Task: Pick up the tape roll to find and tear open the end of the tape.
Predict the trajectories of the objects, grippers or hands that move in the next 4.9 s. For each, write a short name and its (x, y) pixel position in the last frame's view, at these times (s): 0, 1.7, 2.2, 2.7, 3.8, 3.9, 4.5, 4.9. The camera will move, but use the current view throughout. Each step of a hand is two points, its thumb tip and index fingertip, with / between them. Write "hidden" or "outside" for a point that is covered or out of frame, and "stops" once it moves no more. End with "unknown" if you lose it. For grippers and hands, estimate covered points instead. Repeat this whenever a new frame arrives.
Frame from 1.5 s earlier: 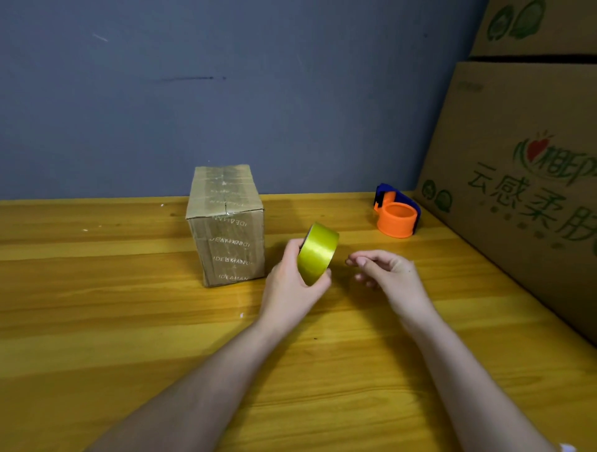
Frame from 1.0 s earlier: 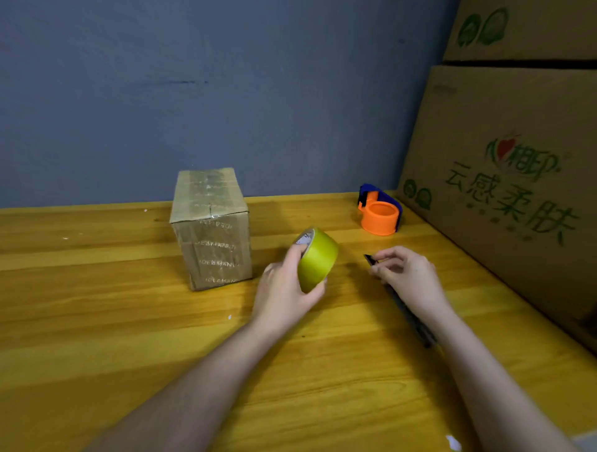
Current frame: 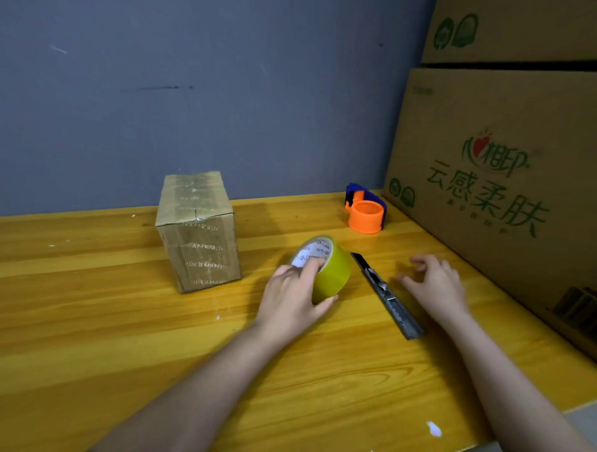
yellow tape roll: (324, 266) (310, 254) (313, 248) (321, 244) (321, 245) (320, 246) (314, 246) (311, 247)
left hand: (336, 297)/(322, 263) (299, 255)/(317, 243) (304, 236)/(315, 233) (303, 246)/(327, 234) (306, 242)/(317, 230) (302, 244)/(317, 229) unknown
right hand: (399, 273)/(410, 258) (322, 245)/(316, 219) (322, 247)/(332, 218) (322, 244)/(340, 213) (329, 248)/(340, 215) (324, 243)/(340, 211) unknown

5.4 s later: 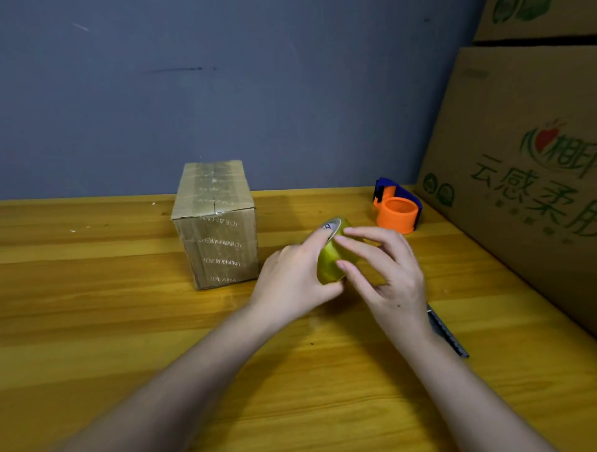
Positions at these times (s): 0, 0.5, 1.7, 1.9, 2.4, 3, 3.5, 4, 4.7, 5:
yellow tape roll: (335, 251) (329, 254) (338, 259) (338, 256) (332, 256) (341, 257) (343, 264) (345, 261) (311, 253) (308, 264)
left hand: (347, 273)/(344, 224) (344, 276)/(344, 228) (351, 275)/(348, 229) (351, 273)/(348, 227) (334, 294)/(330, 250) (349, 276)/(345, 236) (356, 272)/(350, 274) (360, 266)/(359, 264) (323, 242)/(319, 249) (317, 240)/(322, 252)
right hand: (342, 255)/(341, 231) (342, 257)/(343, 251) (345, 253)/(347, 237) (346, 252)/(348, 239) (351, 248)/(348, 249) (343, 253)/(347, 249) (371, 247)/(374, 247) (380, 253)/(379, 257) (366, 206)/(364, 186) (318, 270)/(324, 222)

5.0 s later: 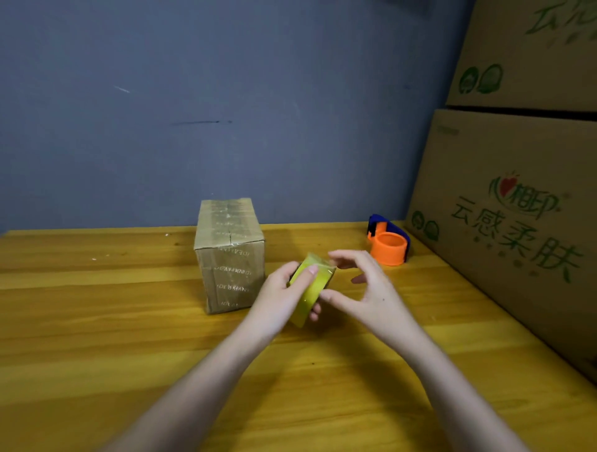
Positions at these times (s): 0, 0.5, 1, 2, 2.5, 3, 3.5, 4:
yellow tape roll: (311, 289) (318, 298) (317, 307) (318, 322) (315, 323) (315, 325) (316, 329) (316, 333)
left hand: (318, 268)/(322, 279) (321, 283)/(327, 288) (328, 281)/(326, 291) (329, 286)/(330, 303) (323, 281)/(292, 262) (319, 228)/(317, 230) (317, 220)/(315, 230) (312, 222)/(315, 235)
right hand: (320, 294)/(324, 253) (334, 254)/(330, 256) (341, 239)/(337, 244) (342, 225)/(337, 232) (335, 221)/(332, 228) (332, 225)/(328, 224) (334, 233)/(344, 196) (339, 236)/(331, 231)

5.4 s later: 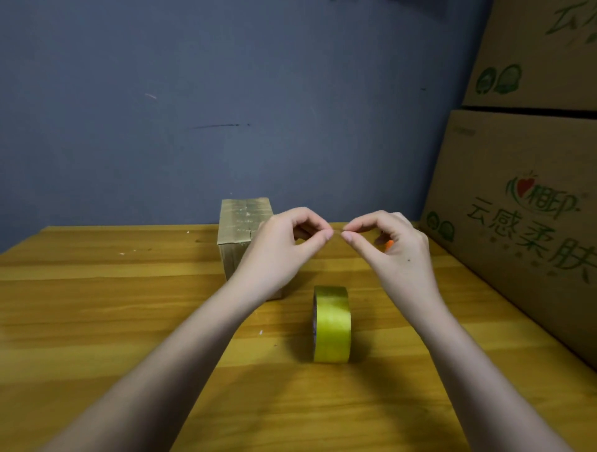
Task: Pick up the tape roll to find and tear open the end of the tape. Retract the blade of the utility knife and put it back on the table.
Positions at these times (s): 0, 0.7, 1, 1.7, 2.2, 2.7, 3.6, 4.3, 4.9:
yellow tape roll: (331, 324) (331, 318) (329, 314) (327, 288) (328, 288) (302, 269) (346, 288) (361, 242) (364, 245)
left hand: (331, 230)/(332, 233) (309, 264)/(312, 302) (342, 283)/(344, 297) (332, 279)/(342, 282) (332, 283)/(345, 282) (339, 304)/(325, 247) (363, 320)/(352, 292) (364, 254)/(362, 244) (373, 263)/(374, 242)
right hand: (344, 230)/(345, 229) (345, 226)/(344, 232) (343, 223)/(342, 227) (353, 237)/(349, 240) (332, 258)/(323, 262) (315, 243)/(312, 231) (351, 226)/(326, 261) (405, 262)/(401, 268) (406, 277)/(404, 279)

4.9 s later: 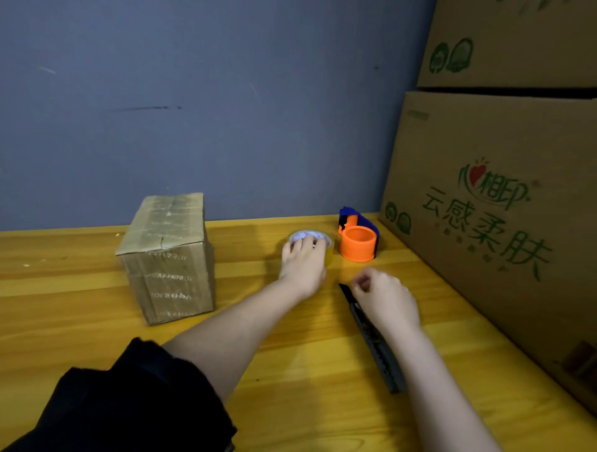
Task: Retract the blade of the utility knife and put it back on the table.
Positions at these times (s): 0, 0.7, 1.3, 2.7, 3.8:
black and silver utility knife: (374, 340) (353, 335) (264, 275) (255, 278) (262, 264)
left hand: (322, 263)/(324, 239) (324, 322)/(318, 298) (266, 308)/(268, 315) (262, 309)/(251, 296) (259, 282)/(257, 276)
right hand: (354, 279)/(353, 281) (330, 308)/(340, 317) (262, 269)/(261, 278) (257, 289)/(251, 280) (262, 270)/(271, 276)

